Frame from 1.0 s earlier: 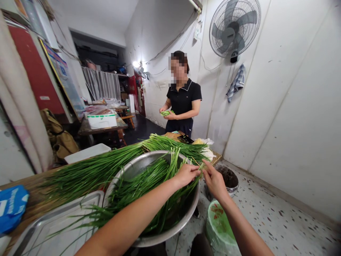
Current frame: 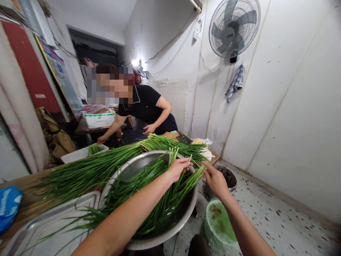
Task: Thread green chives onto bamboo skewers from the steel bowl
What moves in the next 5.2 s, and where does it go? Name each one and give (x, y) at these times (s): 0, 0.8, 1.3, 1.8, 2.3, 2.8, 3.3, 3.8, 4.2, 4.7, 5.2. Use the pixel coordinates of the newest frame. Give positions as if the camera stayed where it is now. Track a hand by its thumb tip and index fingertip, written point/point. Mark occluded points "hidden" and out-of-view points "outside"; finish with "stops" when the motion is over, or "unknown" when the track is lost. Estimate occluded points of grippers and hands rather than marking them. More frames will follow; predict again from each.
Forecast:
single green chive stalk: (183, 168) (183, 168) (189, 174) hidden hidden hidden hidden hidden hidden hidden hidden
single green chive stalk: hidden hidden hidden (178, 169) (183, 168) (183, 167) (188, 174) hidden hidden hidden hidden
single green chive stalk: hidden hidden hidden hidden hidden hidden hidden (175, 164) (181, 167) stops
left hand: (191, 163)/(192, 160) (192, 163)/(193, 160) (197, 172)/(199, 167) (185, 167)/(184, 167) (191, 160)/(193, 159) (190, 159)/(193, 161) (196, 169)/(198, 168) (185, 164)/(184, 166) (189, 166)/(189, 166) (191, 163)/(190, 161) (192, 161)/(190, 159)

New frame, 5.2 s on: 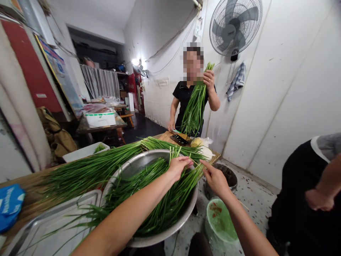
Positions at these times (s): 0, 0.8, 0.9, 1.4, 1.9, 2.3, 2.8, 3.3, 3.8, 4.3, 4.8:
single green chive stalk: hidden hidden hidden (175, 161) (183, 166) (183, 166) (183, 166) (186, 171) hidden hidden hidden
single green chive stalk: hidden hidden hidden hidden hidden hidden hidden hidden (173, 165) (180, 164) (180, 164)
left hand: (192, 160)/(190, 158) (193, 161)/(191, 160) (195, 164)/(193, 162) (182, 162)/(182, 164) (189, 161)/(191, 159) (191, 161)/(191, 160) (191, 161)/(190, 159) (191, 167)/(193, 165) (181, 171)/(180, 171) (188, 160)/(189, 159) (187, 161)/(185, 157)

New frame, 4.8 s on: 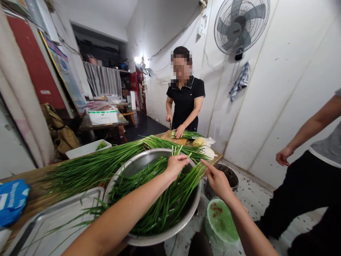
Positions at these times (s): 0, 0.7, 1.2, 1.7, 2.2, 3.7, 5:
bamboo skewer with threaded chives: (191, 178) (190, 178) (190, 178) (191, 185) (191, 180) (190, 177) (190, 177)
single green chive stalk: (183, 164) (183, 163) (184, 163) (188, 174) hidden hidden hidden
left hand: (190, 161)/(189, 156) (192, 160)/(190, 157) (192, 161)/(190, 158) (193, 173)/(195, 165) (187, 170)/(182, 170) (190, 160)/(193, 158) (191, 160)/(192, 158)

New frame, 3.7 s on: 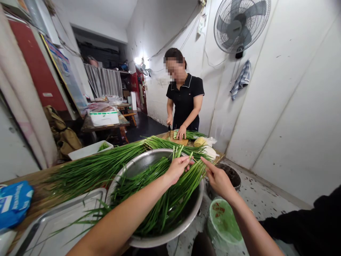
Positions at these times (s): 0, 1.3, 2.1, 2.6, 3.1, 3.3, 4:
single green chive stalk: (184, 164) (185, 165) (185, 165) (189, 170) hidden hidden hidden
single green chive stalk: hidden hidden hidden hidden (177, 156) (178, 155) (189, 162)
left hand: (192, 160)/(194, 158) (192, 161)/(193, 158) (193, 162)/(193, 158) (196, 168)/(198, 163) (181, 153)/(182, 153) (184, 154)/(184, 153) (195, 159)/(197, 159)

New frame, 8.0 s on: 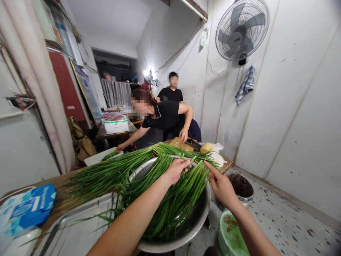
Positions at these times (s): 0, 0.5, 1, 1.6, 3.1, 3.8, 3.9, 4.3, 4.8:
bamboo skewer with threaded chives: (196, 178) (195, 179) (195, 179) (196, 179) (203, 184) (201, 181) stops
single green chive stalk: hidden hidden hidden hidden hidden (179, 162) (181, 161) (191, 165) (192, 165)
left hand: (192, 161)/(191, 167) (193, 162)/(193, 166) (195, 162)/(194, 167) (196, 165)/(197, 166) (182, 157)/(183, 158) (186, 162)/(184, 162) (188, 160)/(187, 160) (199, 164)/(201, 162) (200, 163)/(202, 162)
right hand: (211, 176)/(206, 162) (211, 175)/(205, 162) (212, 176)/(206, 163) (212, 177)/(207, 163) (218, 184)/(214, 178) (213, 178)/(213, 172) (213, 177)/(212, 171) (214, 175)/(212, 166) (213, 175)/(211, 166)

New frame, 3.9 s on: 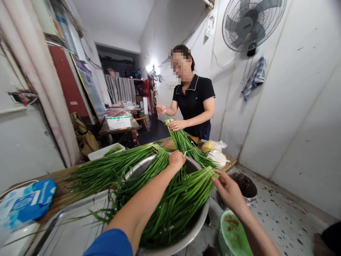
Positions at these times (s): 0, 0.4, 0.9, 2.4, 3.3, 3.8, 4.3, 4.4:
bamboo skewer with threaded chives: (199, 182) (198, 181) (198, 181) (196, 181) (189, 175) stops
single green chive stalk: (180, 160) (190, 166) (191, 166) hidden hidden hidden hidden hidden
single green chive stalk: hidden hidden hidden (167, 155) (183, 159) stops
left hand: (187, 159)/(186, 159) (198, 165)/(200, 162) (200, 164)/(201, 162) (171, 148)/(171, 148) (189, 157)/(192, 157) (189, 159)/(193, 158) stops
right hand: (214, 179)/(213, 172) (214, 177)/(212, 167) (213, 177)/(211, 167) (212, 178)/(210, 166) (203, 169)/(202, 157) stops

